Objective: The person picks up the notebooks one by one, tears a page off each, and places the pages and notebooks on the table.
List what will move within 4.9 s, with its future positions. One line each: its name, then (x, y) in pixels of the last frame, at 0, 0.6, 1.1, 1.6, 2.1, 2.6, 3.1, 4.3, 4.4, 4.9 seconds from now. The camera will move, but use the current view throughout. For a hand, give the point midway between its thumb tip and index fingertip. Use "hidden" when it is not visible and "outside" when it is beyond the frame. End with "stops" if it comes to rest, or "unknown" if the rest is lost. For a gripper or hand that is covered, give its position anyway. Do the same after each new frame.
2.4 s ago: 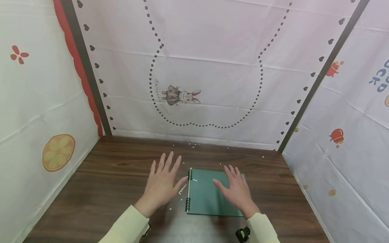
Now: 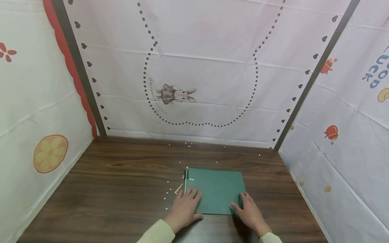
right hand: (228, 197) (230, 198) (230, 197) (232, 196) (234, 195) (236, 194) (238, 195) (233, 204) stops

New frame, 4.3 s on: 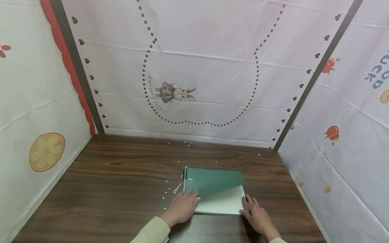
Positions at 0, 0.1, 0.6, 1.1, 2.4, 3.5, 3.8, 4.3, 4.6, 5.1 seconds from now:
green spiral notebook: (213, 190) (214, 190) (212, 188) (210, 187) (205, 186) (200, 187) (197, 187) (193, 187) (191, 188) (185, 188)
left hand: (191, 196) (191, 197) (189, 198) (187, 196) (178, 198) (171, 205) (170, 205) (169, 206) (168, 207) (167, 209)

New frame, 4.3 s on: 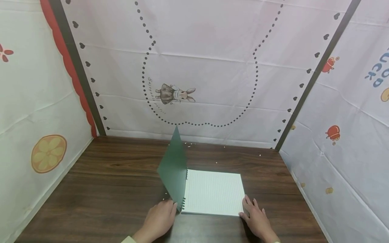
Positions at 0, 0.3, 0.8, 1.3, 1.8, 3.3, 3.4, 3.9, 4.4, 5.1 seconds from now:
green spiral notebook: (193, 188) (190, 188) (185, 189) stops
left hand: (168, 207) (167, 208) (166, 210) (165, 210) (163, 211) (162, 193) (162, 190) (165, 186) (170, 183) (170, 184)

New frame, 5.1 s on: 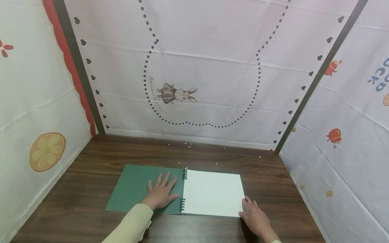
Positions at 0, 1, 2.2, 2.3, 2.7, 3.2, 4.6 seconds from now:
right hand: (232, 205) (210, 187) (188, 180) (187, 180) stops

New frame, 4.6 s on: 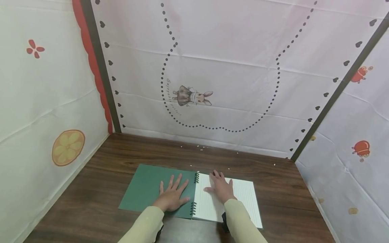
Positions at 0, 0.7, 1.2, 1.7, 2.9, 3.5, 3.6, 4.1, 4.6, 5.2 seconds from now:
right hand: (199, 180) (199, 180) (198, 181) (193, 193) (192, 205) (199, 205) (203, 202) (211, 201) stops

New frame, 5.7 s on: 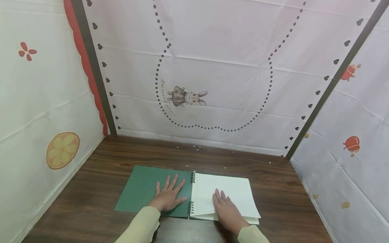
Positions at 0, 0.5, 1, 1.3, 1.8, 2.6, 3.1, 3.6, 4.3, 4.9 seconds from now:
right hand: (208, 199) (208, 199) (210, 199) (210, 199) (213, 200) (243, 197) (251, 188) (243, 185) (241, 188) (241, 189)

